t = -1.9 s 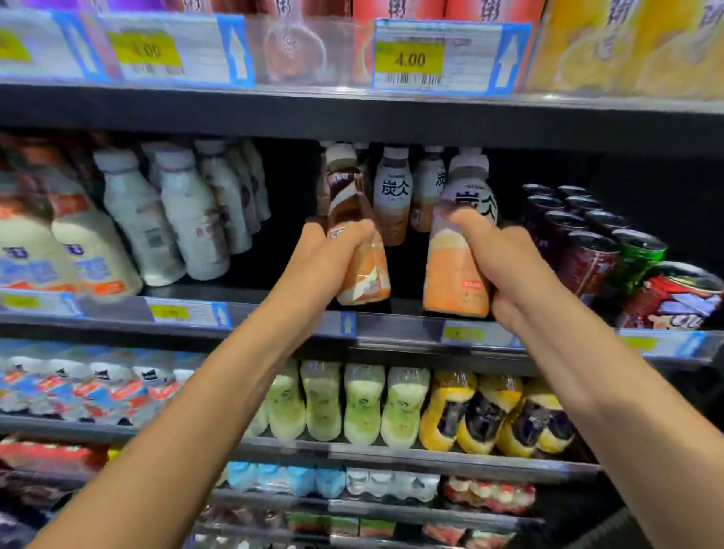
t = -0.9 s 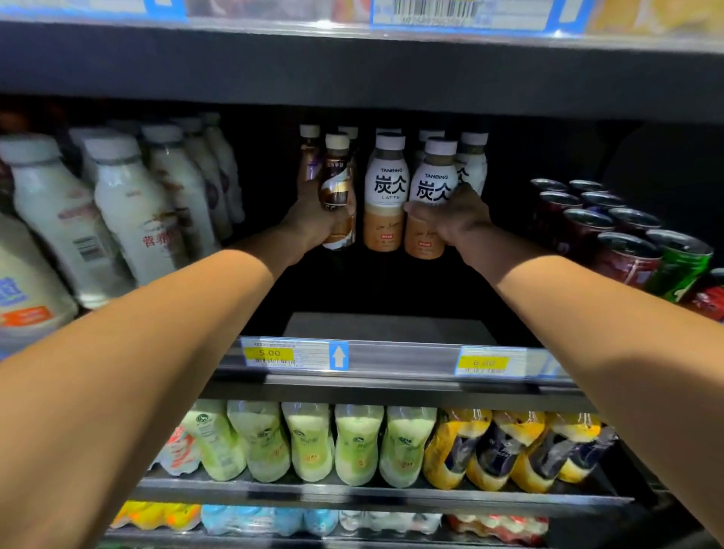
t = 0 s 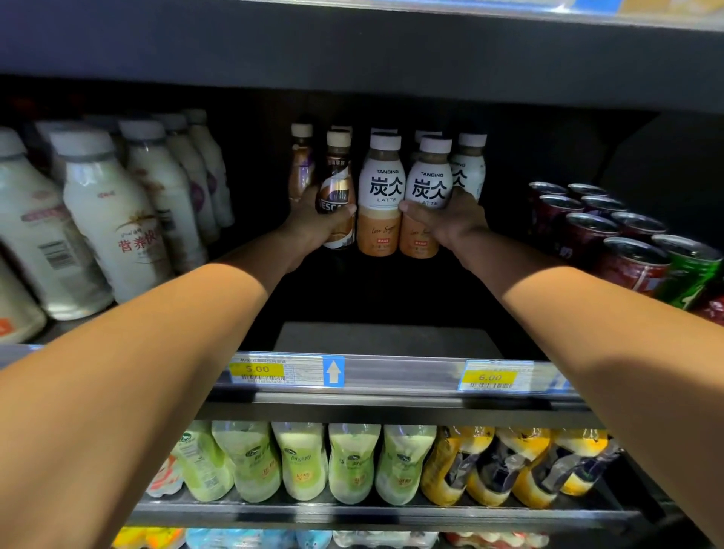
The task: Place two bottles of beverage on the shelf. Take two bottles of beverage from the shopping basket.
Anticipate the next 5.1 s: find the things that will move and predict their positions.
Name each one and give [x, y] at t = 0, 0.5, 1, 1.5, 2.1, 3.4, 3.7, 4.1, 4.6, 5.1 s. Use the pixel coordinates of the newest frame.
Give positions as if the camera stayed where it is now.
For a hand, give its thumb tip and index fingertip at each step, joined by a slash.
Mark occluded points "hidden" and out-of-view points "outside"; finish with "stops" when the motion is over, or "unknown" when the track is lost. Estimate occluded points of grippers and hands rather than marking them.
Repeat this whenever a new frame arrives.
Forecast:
left hand: [354, 205]/[333, 186] [357, 206]/[334, 189] [386, 249]/[363, 266] outside outside outside unknown
right hand: [399, 202]/[429, 198] [397, 202]/[429, 201] [463, 255]/[478, 255] outside outside outside unknown

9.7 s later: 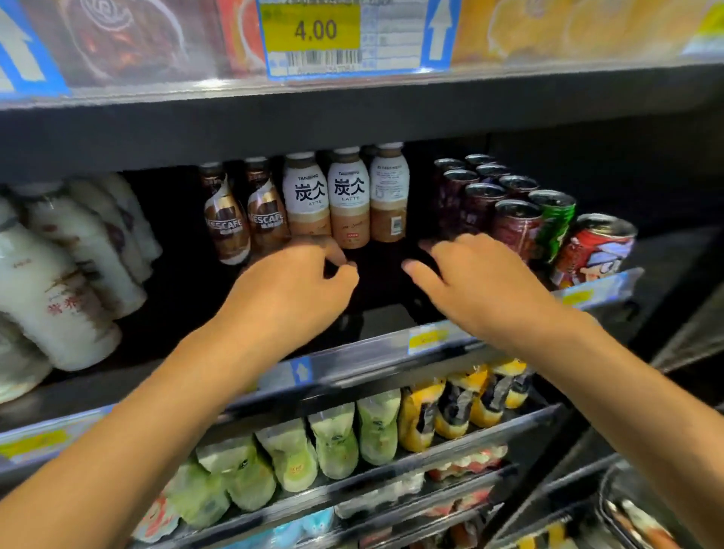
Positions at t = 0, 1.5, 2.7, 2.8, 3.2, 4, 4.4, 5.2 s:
white and orange latte bottle: hidden outside [663, 534] [669, 535] outside outside outside outside
white and orange latte bottle: hidden outside outside outside outside outside outside [664, 521]
left hand: [356, 255]/[351, 257] outside [684, 542]/[662, 539] [691, 547]/[655, 525] outside outside outside outside/[480, 547]
right hand: [404, 259]/[440, 281] outside outside outside outside outside outside [669, 495]/[586, 453]

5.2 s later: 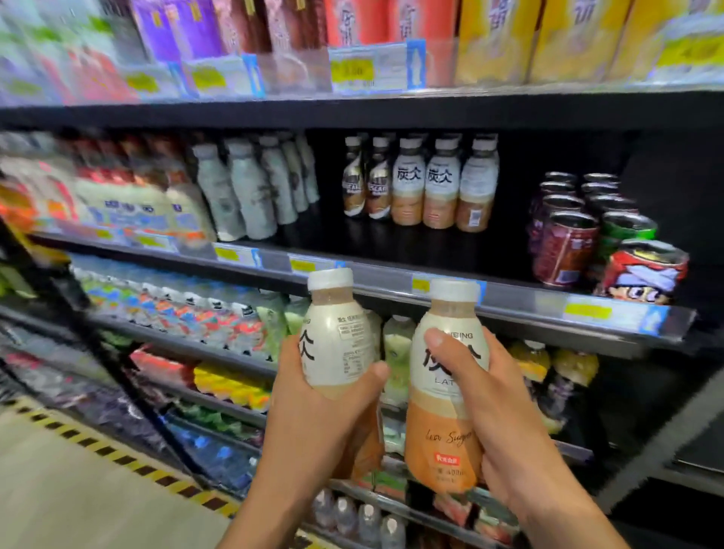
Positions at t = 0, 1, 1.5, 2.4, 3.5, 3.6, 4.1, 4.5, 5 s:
white and orange latte bottle: [338, 371] [388, 189] [395, 190] [399, 190] [400, 203] stops
white and orange latte bottle: [448, 385] [430, 194] stops
left hand: [392, 368]/[341, 338] [408, 177]/[381, 168] [415, 193]/[388, 169] [413, 203]/[389, 172] [579, 382]/[574, 367] [653, 470]/[642, 454] outside outside outside
right hand: [426, 338]/[423, 330] [393, 165]/[418, 176] [407, 191]/[431, 174] [412, 191]/[446, 181] [566, 381]/[593, 429] [676, 483]/[713, 536] outside outside outside

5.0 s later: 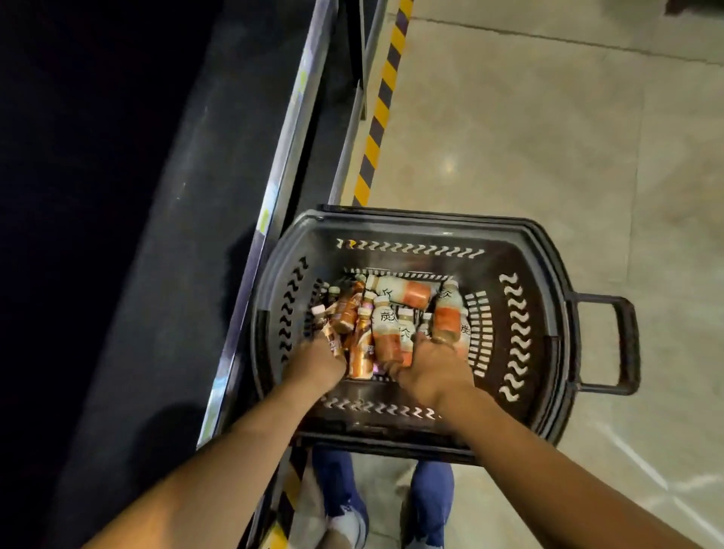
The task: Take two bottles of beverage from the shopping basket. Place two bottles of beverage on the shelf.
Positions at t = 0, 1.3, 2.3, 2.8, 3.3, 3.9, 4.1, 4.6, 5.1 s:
white and orange latte bottle: [386, 332] [442, 340] hidden hidden hidden hidden hidden hidden hidden
left hand: [347, 354]/[334, 350] [405, 334]/[372, 320] unknown
right hand: [389, 364]/[411, 351] [414, 316]/[427, 318] unknown

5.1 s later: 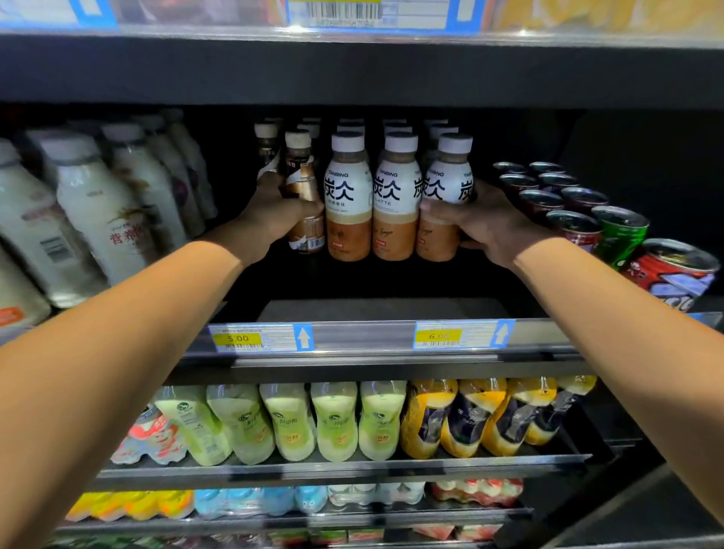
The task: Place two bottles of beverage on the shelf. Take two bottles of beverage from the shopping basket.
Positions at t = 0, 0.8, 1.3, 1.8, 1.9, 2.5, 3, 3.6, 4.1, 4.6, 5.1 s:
brown Nescafe coffee bottle: [302, 195] [306, 194] [324, 183] hidden hidden hidden hidden hidden hidden hidden hidden
white and orange latte bottle: [446, 198] [445, 197] [465, 188] hidden hidden hidden hidden hidden hidden hidden hidden
left hand: [325, 208]/[307, 180] [324, 215]/[308, 187] [469, 259]/[441, 274] outside outside outside outside outside outside outside outside
right hand: [416, 203]/[434, 183] [421, 207]/[434, 194] [527, 255]/[553, 294] outside outside outside outside outside outside outside outside

